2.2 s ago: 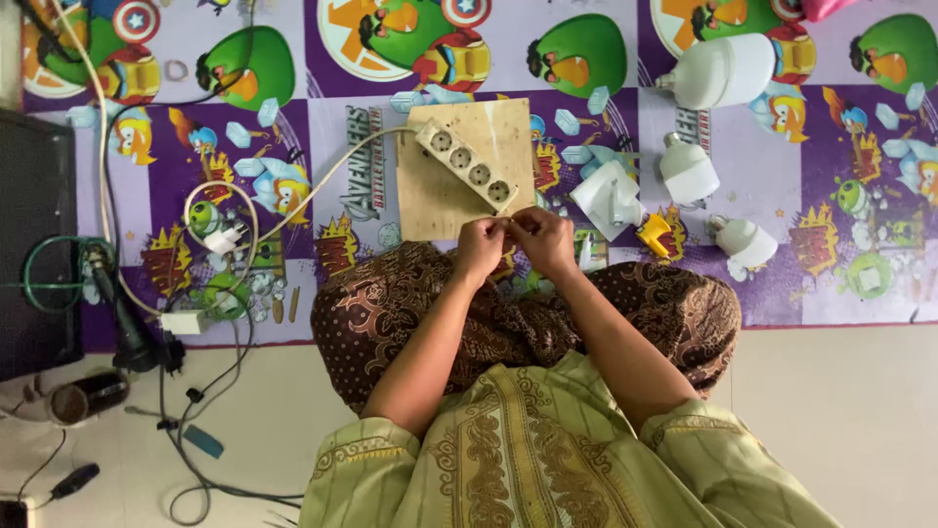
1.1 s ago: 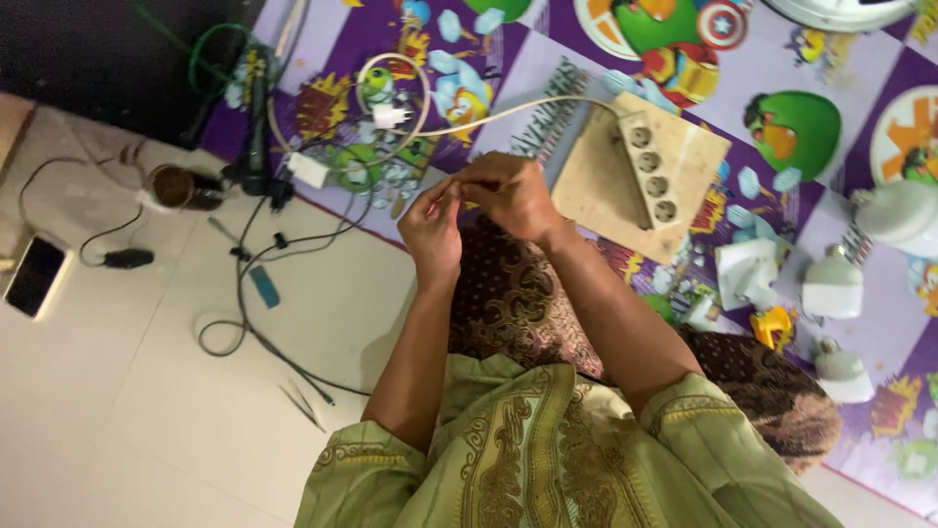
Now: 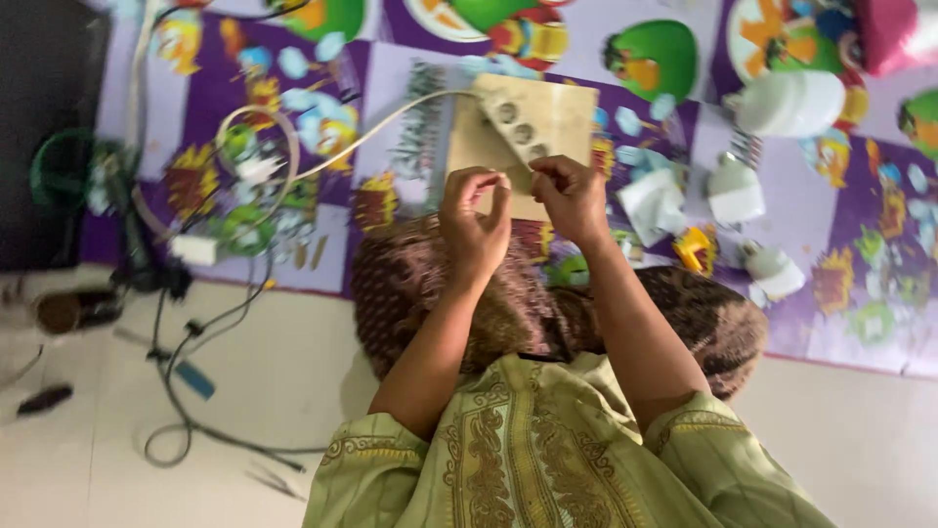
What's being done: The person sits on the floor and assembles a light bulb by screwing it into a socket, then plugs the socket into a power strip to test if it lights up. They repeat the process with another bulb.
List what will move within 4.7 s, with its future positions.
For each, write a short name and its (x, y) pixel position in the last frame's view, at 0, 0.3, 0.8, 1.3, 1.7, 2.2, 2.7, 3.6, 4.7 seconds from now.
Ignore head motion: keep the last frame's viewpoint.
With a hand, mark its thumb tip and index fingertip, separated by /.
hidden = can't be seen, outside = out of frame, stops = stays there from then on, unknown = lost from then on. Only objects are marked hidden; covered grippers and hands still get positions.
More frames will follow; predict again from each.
white wiping tissue: (661, 204) (659, 207) (656, 213) (675, 204) (677, 202) (672, 205) (643, 186) (623, 246) (627, 228)
white rectangular tissue sheet: (645, 207) (645, 207) (646, 215) (668, 206) (638, 202) (647, 190) stops
left hand: (503, 180)/(500, 176) (601, 193)/(596, 189) (623, 220)/(621, 197) (635, 200)/(625, 204) (601, 188)/(590, 201) (677, 214)/(670, 195) (611, 175)/(620, 178) (643, 225)/(636, 212) (617, 210)/(618, 206)
right hand: (539, 175)/(534, 165) (647, 180)/(651, 172) (653, 235)/(689, 207) (657, 217)/(708, 169) (682, 211)/(699, 199) (674, 218)/(653, 215) (699, 205)/(691, 205) (658, 226)/(659, 206) (648, 220)/(641, 210)

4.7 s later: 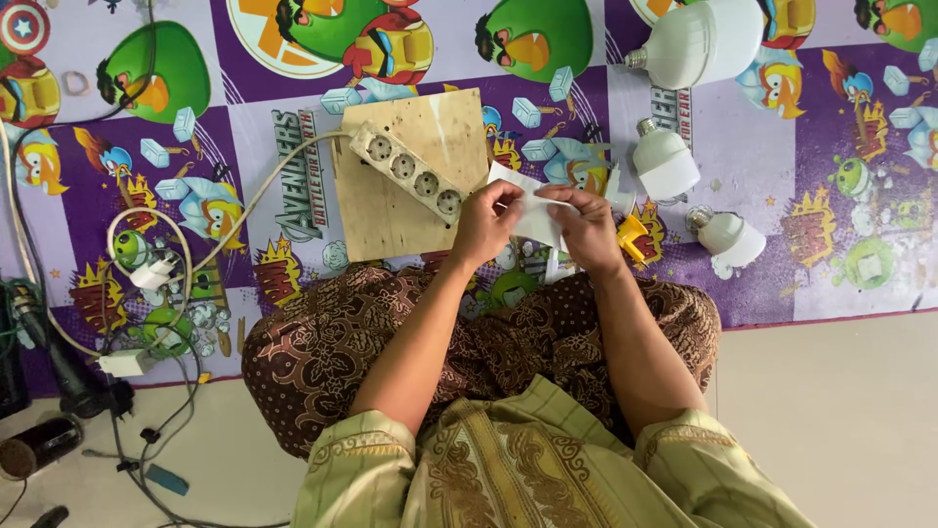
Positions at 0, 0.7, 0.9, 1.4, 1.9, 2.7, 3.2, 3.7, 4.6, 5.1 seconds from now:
white wiping tissue: (538, 219) (534, 220) (526, 216) (450, 176) hidden hidden hidden hidden hidden hidden
left hand: (522, 204)/(523, 199) (524, 214)/(523, 205) (511, 211)/(516, 206) (447, 191)/(444, 167) (336, 150)/(342, 146) (407, 168)/(404, 146) (399, 186)/(430, 164) (280, 147)/(325, 133) (342, 130)/(377, 136) (400, 149)/(401, 149)
right hand: (551, 207)/(542, 199) (542, 215)/(541, 208) (535, 210)/(529, 203) (452, 185)/(452, 167) (368, 154)/(357, 144) (448, 187)/(443, 185) (433, 208)/(428, 214) (384, 188)/(372, 179) (422, 263)/(424, 263) (452, 262)/(464, 260)

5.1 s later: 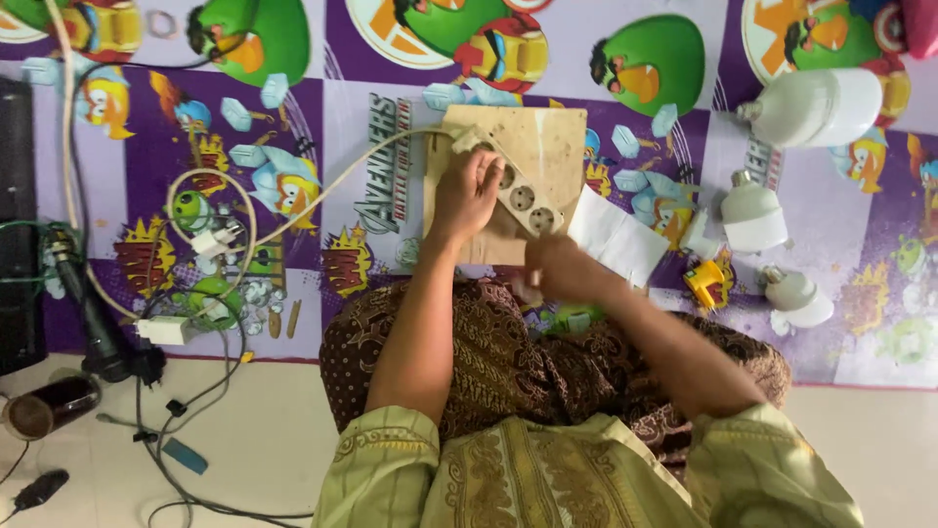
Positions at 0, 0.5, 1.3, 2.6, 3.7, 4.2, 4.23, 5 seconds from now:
white plug-in lamp socket: (629, 296) (629, 296) (629, 296) (629, 296) (614, 279) (623, 241) (624, 239) (641, 262)
white wiping tissue: hidden hidden hidden (631, 257) (652, 255) (690, 249) (690, 249) (665, 238)
left hand: (503, 162)/(498, 161) (534, 219)/(471, 142) (556, 255)/(531, 166) (627, 252)/(625, 246) (615, 292)/(590, 279) (612, 233)/(607, 229) (610, 232)/(607, 227) (621, 243)/(634, 255)
right hand: (521, 281)/(534, 281) (483, 117)/(473, 113) (574, 172)/(574, 174) (636, 253)/(631, 252) (652, 260)/(660, 255) (700, 249)/(708, 237) (697, 247)/(705, 235) (668, 242)/(673, 236)

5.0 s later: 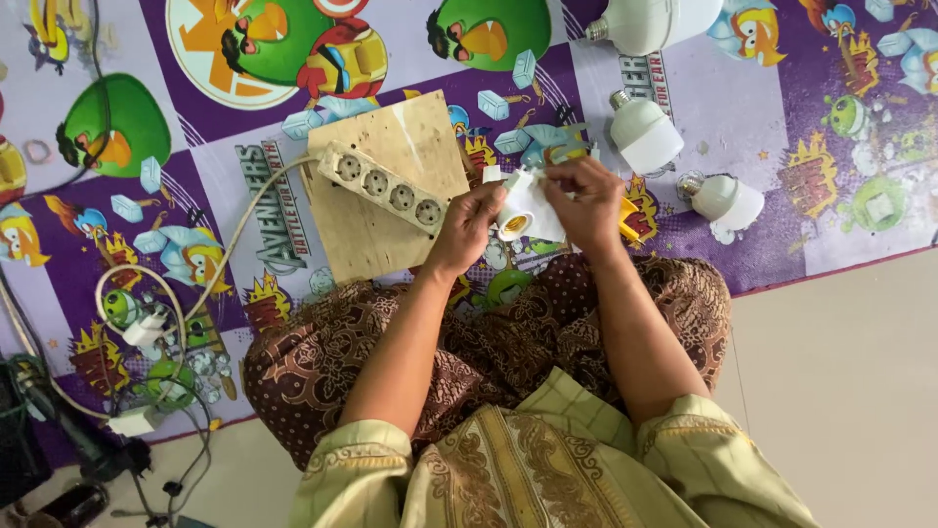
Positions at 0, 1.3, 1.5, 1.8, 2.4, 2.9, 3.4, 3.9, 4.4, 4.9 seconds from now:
white plug-in lamp socket: (514, 207) (511, 191) (526, 195) (520, 193) (502, 177) (518, 179) (522, 186) (507, 175) (512, 198) (500, 194)
white wiping tissue: (539, 176) (530, 189) (529, 188) (527, 187) (524, 185) (552, 175) (541, 172) (530, 169) (534, 175) (523, 188)
left hand: (496, 195)/(520, 202) (519, 206)/(518, 188) (528, 211)/(528, 189) (528, 207)/(517, 189) (509, 190)/(504, 174) (521, 201)/(513, 181) (522, 207)/(518, 193) (518, 201)/(507, 175) (535, 223)/(516, 190) (518, 203)/(504, 182)
right hand: (544, 179)/(545, 171) (534, 200)/(533, 192) (542, 193)/(541, 185) (539, 188)/(542, 183) (532, 189)/(535, 181) (560, 180)/(554, 178) (556, 178)/(546, 178) (526, 186)/(532, 167) (535, 186)/(533, 176) (524, 195)/(522, 187)

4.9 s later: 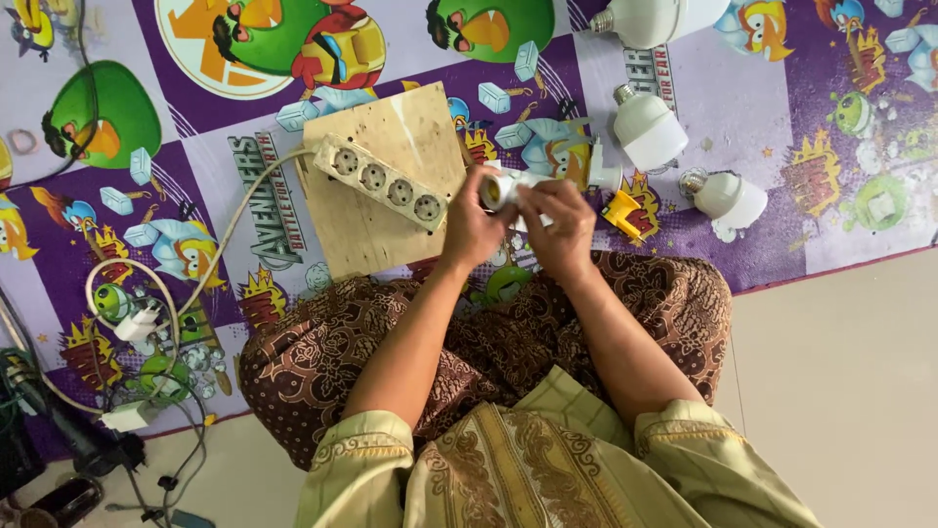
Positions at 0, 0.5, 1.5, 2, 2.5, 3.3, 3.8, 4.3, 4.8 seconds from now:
white plug-in lamp socket: (501, 192) (503, 210) (513, 227) (508, 223) (500, 221) (489, 195) (504, 190) (503, 197) (508, 198)
white wiping tissue: (525, 186) (515, 210) (554, 163) (509, 194) (507, 204) (502, 219) (510, 208) (517, 198) (523, 189)
left hand: (519, 201)/(506, 180) (491, 170)/(501, 183) (509, 192)/(517, 202) (501, 176)/(508, 187) (490, 177)/(493, 197) (455, 165)/(469, 179) (485, 182)/(481, 168) (506, 193)/(503, 189) (496, 194)/(505, 194)
right hand: (526, 193)/(524, 186) (521, 211)/(517, 207) (559, 175)/(556, 170) (519, 205)/(515, 187) (511, 204)/(504, 199) (512, 213)/(507, 208) (521, 202)/(527, 203) (525, 191)/(531, 190) (532, 192)/(536, 191)

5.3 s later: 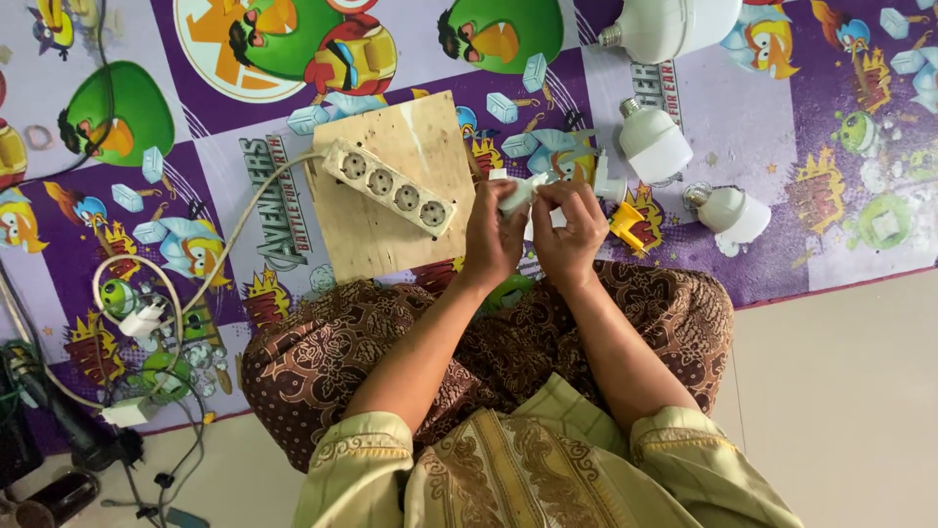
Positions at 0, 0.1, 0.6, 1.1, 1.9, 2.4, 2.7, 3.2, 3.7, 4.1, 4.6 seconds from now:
white plug-in lamp socket: (519, 197) (518, 197) (524, 197) (521, 216) (523, 214) (530, 199) (521, 213) (593, 221) (571, 236) (551, 250) (551, 250)
small white LED bulb: (733, 213) (733, 213) (733, 213) (733, 213) (733, 213) (733, 213) (730, 198) (731, 205) (743, 193) (685, 176) (555, 196)
white wiping tissue: (539, 183) (542, 184) (552, 186) hidden hidden hidden hidden hidden hidden hidden (565, 198)
left hand: (525, 209)/(515, 189) (524, 207)/(514, 189) (531, 207)/(516, 183) (522, 210)/(516, 196) (511, 195)/(522, 205) (530, 212)/(530, 192) (502, 201)/(530, 198) (602, 187)/(599, 209) (547, 229)/(540, 189) (589, 191)/(585, 164) (527, 214)/(513, 171)
right hand: (542, 195)/(543, 193) (543, 195)/(544, 191) (559, 196)/(564, 193) (645, 192)/(636, 187) (613, 184)/(615, 188) (673, 190)/(712, 173) (667, 201)/(726, 189) (693, 197)/(736, 191) (688, 188)/(730, 193) (600, 199)/(628, 153) (566, 206)/(565, 194)

